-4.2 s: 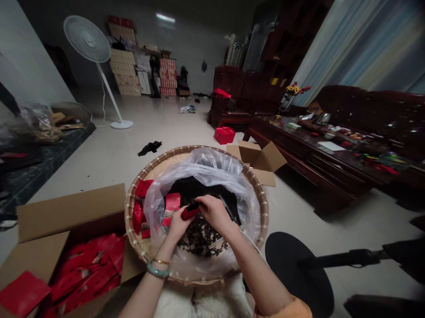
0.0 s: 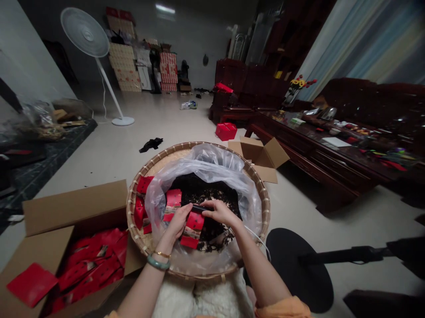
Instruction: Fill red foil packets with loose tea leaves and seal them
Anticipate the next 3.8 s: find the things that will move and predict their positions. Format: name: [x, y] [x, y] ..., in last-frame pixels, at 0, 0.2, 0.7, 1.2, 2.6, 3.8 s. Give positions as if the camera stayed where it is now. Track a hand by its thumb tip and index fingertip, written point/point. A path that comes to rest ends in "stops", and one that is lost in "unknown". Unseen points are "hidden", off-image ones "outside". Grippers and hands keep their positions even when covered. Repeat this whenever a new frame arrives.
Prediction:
black corded heat sealer: [203, 208] [201, 208] [201, 206] [208, 200] [201, 208] [223, 199]
right hand: [202, 213]/[198, 208] [198, 210]/[198, 209] [200, 205]/[201, 205] [207, 200]/[206, 202] [199, 210]/[199, 211] [217, 201]/[223, 197]

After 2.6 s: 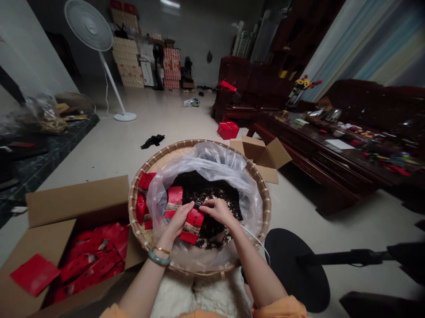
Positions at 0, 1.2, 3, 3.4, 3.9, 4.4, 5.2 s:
red foil packet: [175, 200] [175, 200] [173, 195] [177, 196] [201, 205] [195, 211] [199, 205]
black corded heat sealer: [203, 206] [224, 198] [235, 211] stops
left hand: [196, 203]/[197, 208] [196, 204]/[196, 207] [178, 207]/[174, 196] [177, 205]/[174, 197] [196, 211]/[197, 198] [194, 207]/[193, 206] [188, 201]/[191, 200]
right hand: [200, 208]/[201, 208] [218, 200]/[224, 196] [179, 199]/[175, 190] [204, 203]/[203, 203] [210, 200]/[207, 196] [205, 209]/[202, 194] [203, 207]/[201, 206]

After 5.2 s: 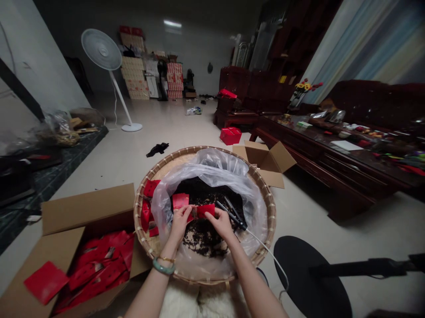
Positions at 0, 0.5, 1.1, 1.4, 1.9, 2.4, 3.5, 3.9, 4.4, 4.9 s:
red foil packet: [202, 211] [201, 215] [199, 213] [182, 205] [181, 205] [182, 206] [202, 212] [202, 211] [200, 212] [198, 211]
handful of dark tea leaves: hidden hidden hidden hidden hidden [204, 220] [210, 206] [212, 199] [206, 204] hidden
left hand: [191, 207]/[194, 206] [191, 206]/[196, 207] [198, 219]/[199, 203] [188, 207]/[178, 198] [187, 207]/[176, 198] [188, 208]/[177, 199] [204, 217]/[202, 204] [204, 217]/[200, 203] [204, 216]/[199, 203] [203, 213]/[195, 201]
right hand: [206, 212]/[204, 212] [207, 212]/[199, 214] [220, 204]/[207, 207] [219, 239]/[220, 213] [190, 226]/[195, 201] [197, 215]/[195, 206] unknown

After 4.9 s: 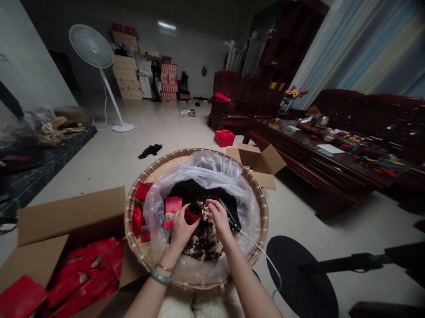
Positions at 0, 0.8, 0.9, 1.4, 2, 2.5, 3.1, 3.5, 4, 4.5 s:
red foil packet: [192, 215] [193, 217] [193, 217] [197, 221] [193, 219] [192, 221] [197, 222] [198, 227] [198, 234] [198, 221]
left hand: [197, 217]/[189, 205] [195, 221]/[192, 207] [196, 221]/[192, 207] [197, 226]/[198, 210] [195, 222]/[193, 208] [197, 222]/[196, 215] [198, 216]/[197, 213] [201, 218]/[200, 217] [202, 220]/[200, 221] [204, 224]/[203, 215]
right hand: [209, 205]/[206, 202] [204, 220]/[197, 217] [207, 216]/[201, 214] [202, 211]/[196, 210] [198, 223]/[195, 219] [200, 222]/[199, 222] [203, 214]/[200, 212] [206, 214]/[202, 212] [200, 216]/[200, 216] [208, 206]/[207, 213]

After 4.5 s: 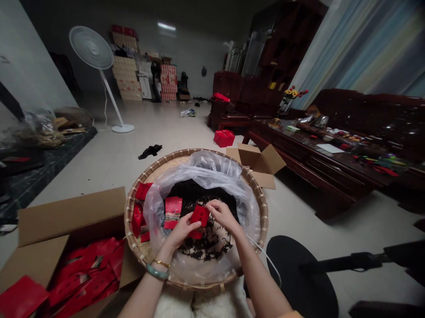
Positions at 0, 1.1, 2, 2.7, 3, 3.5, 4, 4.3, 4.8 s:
red foil packet: [198, 221] [203, 226] [199, 223] [197, 223] [196, 219] [193, 218] [194, 218] [194, 221] [198, 231]
left hand: [203, 223]/[203, 215] [206, 236]/[204, 226] [204, 229]/[200, 221] [202, 225]/[199, 219] [200, 222]/[195, 217] [199, 220]/[192, 214] [200, 222]/[194, 216] [202, 222]/[194, 213] [198, 215]/[199, 218]
right hand: [208, 205]/[207, 212] [211, 225]/[210, 226] [212, 217]/[207, 216] [210, 219]/[206, 218] [218, 209]/[212, 208] [210, 208]/[205, 201] [211, 205]/[207, 205] [202, 216]/[203, 205] [200, 213]/[202, 216]

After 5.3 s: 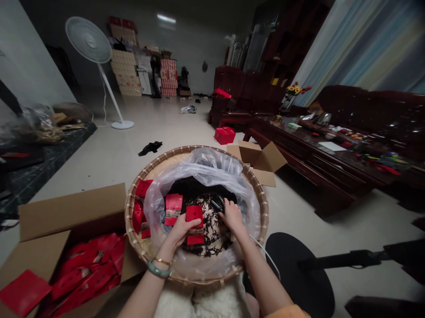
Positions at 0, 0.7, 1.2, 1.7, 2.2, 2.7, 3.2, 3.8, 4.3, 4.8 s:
red foil packet: [195, 224] [196, 233] [195, 232] [192, 234] [192, 234] [192, 233] [191, 234] [191, 235] [194, 233] [192, 226]
black corded heat sealer: [218, 206] [204, 215] [204, 213] [198, 213] [198, 214] [199, 214] [200, 215] [200, 217] [204, 215] [219, 210]
left hand: [202, 220]/[200, 216] [206, 229]/[204, 222] [196, 210]/[200, 209] [193, 208]/[196, 212] [194, 209]/[196, 213] [195, 209]/[198, 212] [195, 210]/[198, 213] [195, 210]/[196, 216] [203, 224]/[201, 219] [198, 216]/[195, 212]
right hand: [221, 213]/[225, 200] [207, 222]/[203, 213] [206, 219]/[202, 213] [198, 214]/[201, 218] [198, 215]/[201, 218] [198, 215]/[201, 218] [198, 216]/[200, 219] [200, 217]/[201, 221] [202, 216]/[203, 218] [217, 214]/[221, 210]

